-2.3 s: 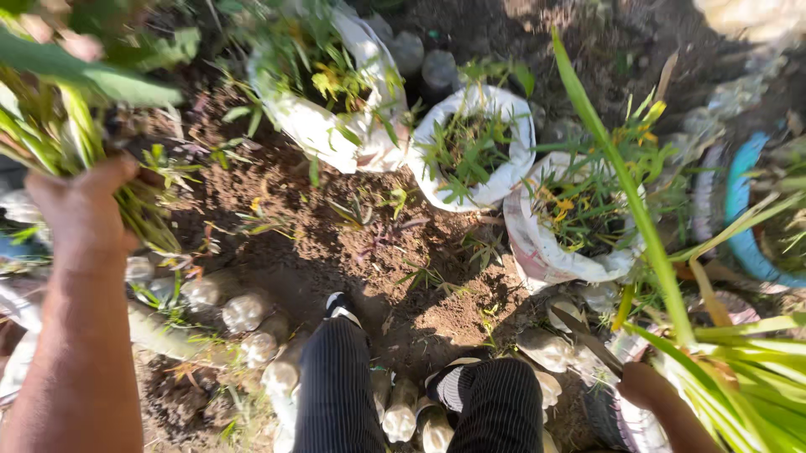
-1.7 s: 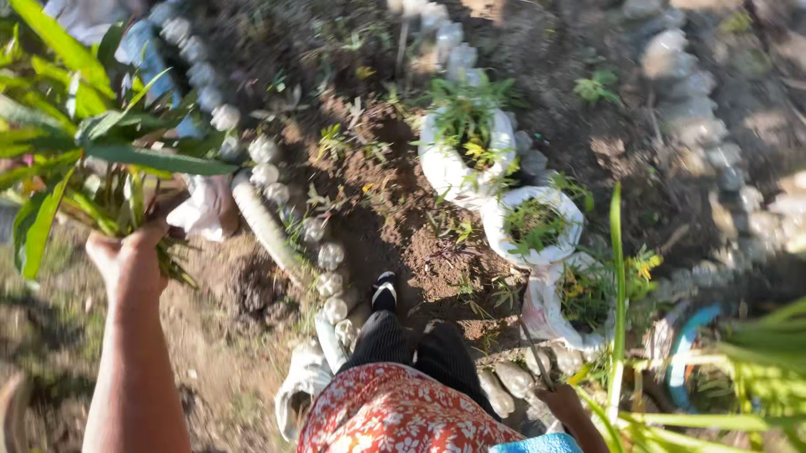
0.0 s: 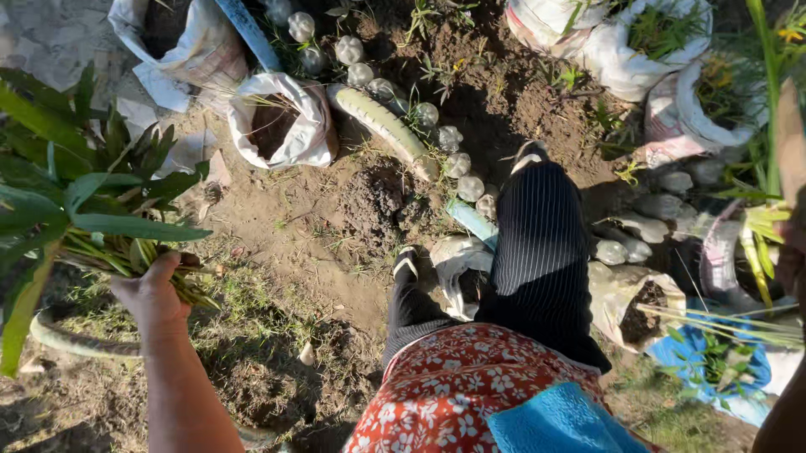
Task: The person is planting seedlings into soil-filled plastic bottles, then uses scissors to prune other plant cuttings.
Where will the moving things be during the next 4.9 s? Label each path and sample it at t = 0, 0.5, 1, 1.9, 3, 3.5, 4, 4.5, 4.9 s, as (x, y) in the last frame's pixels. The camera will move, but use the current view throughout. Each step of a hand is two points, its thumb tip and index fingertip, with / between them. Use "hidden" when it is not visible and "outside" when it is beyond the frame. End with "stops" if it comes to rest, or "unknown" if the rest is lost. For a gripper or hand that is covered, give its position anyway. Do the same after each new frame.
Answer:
bunch of leafy plant cuttings: (82, 189) (78, 247) (271, 112) (626, 139) (682, 227) (672, 234) (644, 286) stops
machete: hidden (566, 105) (559, 431) outside (725, 338) (710, 242) (667, 193) (627, 187) (651, 112)
pink-handled scissors: hidden (607, 140) (602, 296) outside (740, 355) (725, 266) (705, 195) (658, 225) (631, 242)
left hand: (169, 260)/(134, 247) (127, 310)/(114, 300) (272, 213)/(269, 206) (538, 224)/(551, 194) (632, 253)/(633, 232) (615, 249)/(619, 229) (640, 182)/(667, 161) (580, 165)/(594, 161) (613, 156)/(614, 158)
right hand: (727, 264)/(739, 278) (584, 176)/(602, 132) (549, 448)/(562, 415) outside (699, 344)/(697, 346) (681, 293)/(719, 279) (696, 238)/(705, 218) (594, 373)/(599, 378) (565, 297)/(567, 301)

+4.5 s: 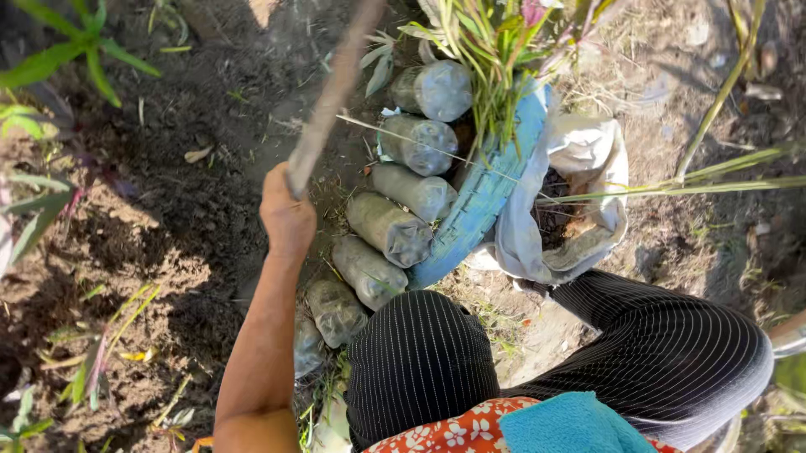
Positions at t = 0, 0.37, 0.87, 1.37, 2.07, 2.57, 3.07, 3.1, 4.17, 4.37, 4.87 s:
machete: (330, 101) (184, 85) (345, 111) (357, 159) (316, 197) (310, 242) (302, 215) (308, 213) (321, 195) (340, 195) (316, 228)
pink-handled scissors: (432, 141) (448, 160) (464, 180) (444, 211) stops
left hand: (297, 181)/(288, 162) (282, 146)/(285, 142) (317, 193)/(309, 170) (293, 213)/(266, 192) (293, 219)/(288, 212) (310, 240)/(308, 233) (290, 217)/(284, 213) (294, 216)/(289, 210) (314, 213)/(314, 198) (338, 196)/(336, 188) (317, 227)/(321, 213)
right hand: (628, 227)/(626, 201) (504, 221)/(505, 206) (464, 175)/(475, 153) (470, 21)/(461, 30) (395, 56)/(400, 105) (373, 138)/(358, 168) (375, 114)/(368, 147) (377, 112)/(369, 144) (350, 119)/(368, 99) (389, 174)/(408, 132) (361, 246)/(347, 216)

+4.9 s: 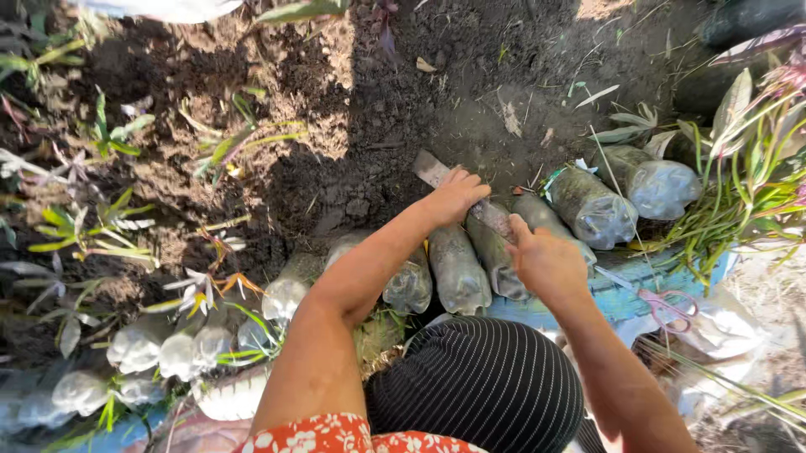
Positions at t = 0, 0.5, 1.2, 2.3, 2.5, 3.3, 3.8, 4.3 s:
machete: (476, 205) (504, 237) (529, 226) (486, 183) (524, 211) (517, 215) (503, 215) (527, 218)
left hand: (468, 203)/(482, 196) (546, 292)/(535, 272) (546, 280)/(548, 256) (499, 216)/(505, 198) (541, 265)/(548, 241) (529, 253)/(532, 230) (530, 268)/(530, 242) (537, 249)/(539, 225)
right hand: (510, 253)/(518, 221) (587, 320)/(575, 293) (588, 308)/(587, 271) (535, 258)/(533, 219) (571, 295)/(574, 260) (567, 282)/(555, 265) (555, 271)/(548, 250) (560, 263)/(556, 236)

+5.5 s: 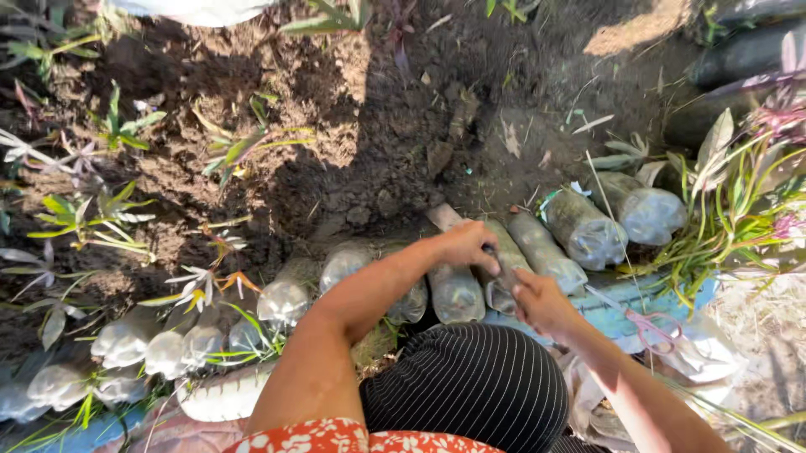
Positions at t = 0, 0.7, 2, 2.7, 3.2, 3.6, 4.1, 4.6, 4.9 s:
machete: (479, 249) (486, 233) (496, 181) (528, 195) (533, 175) (555, 154) (572, 178) (559, 174) (536, 191)
left hand: (493, 267)/(494, 250) (503, 273)/(502, 252) (522, 236)/(524, 217) (537, 240)/(545, 219) (538, 203)/(542, 182) (566, 193)/(565, 173) (561, 213)/(574, 194) (563, 218)/(573, 195) (541, 229)/(553, 207)
right hand: (515, 288)/(509, 272) (524, 289)/(519, 266) (543, 276)/(548, 243) (553, 283)/(562, 250) (550, 244)/(558, 205) (559, 221)/(565, 199) (579, 246)/(591, 223) (569, 260)/(582, 233) (544, 237)/(537, 224)

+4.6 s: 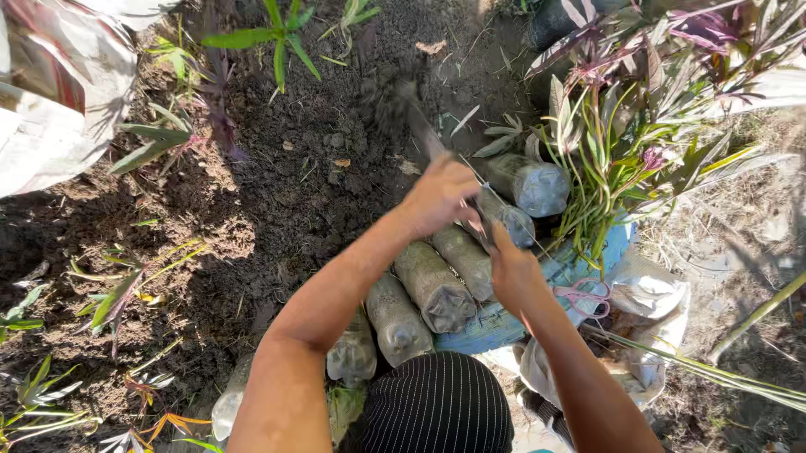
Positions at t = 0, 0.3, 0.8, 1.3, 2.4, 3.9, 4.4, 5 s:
machete: (453, 176) (445, 195) (472, 226) (446, 225) (444, 243) (470, 217) (465, 181) (466, 199)
left hand: (473, 216)/(472, 192) (465, 227)/(468, 203) (494, 270)/(494, 246) (474, 266)/(470, 245) (467, 266)/(460, 247) (492, 264)/(492, 243) (487, 223)/(491, 206) (485, 244)/(482, 221)
right hand: (494, 251)/(498, 222) (467, 236)/(459, 225) (518, 301)/(508, 275) (495, 295)/(492, 265) (485, 298)/(476, 282) (508, 288)/(509, 261) (498, 245)/(498, 226) (488, 243)/(486, 225)

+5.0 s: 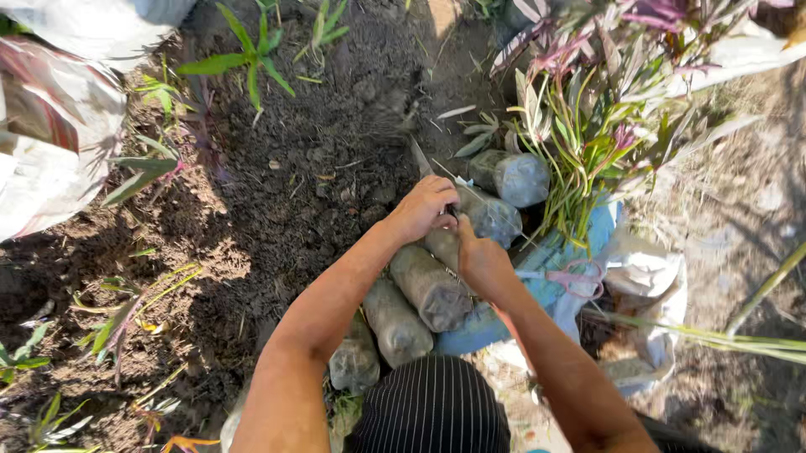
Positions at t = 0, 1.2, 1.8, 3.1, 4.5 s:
machete: (435, 189) (434, 196) (443, 232) (443, 210) (460, 132)
left hand: (457, 231)/(452, 208) (447, 234)/(451, 223) (460, 252)/(462, 238) (470, 259)/(467, 244) (463, 273)/(449, 251)
right hand: (462, 230)/(459, 214) (448, 246)/(449, 228) (461, 262)/(457, 256) (474, 271)/(473, 250) (496, 205)/(501, 177)

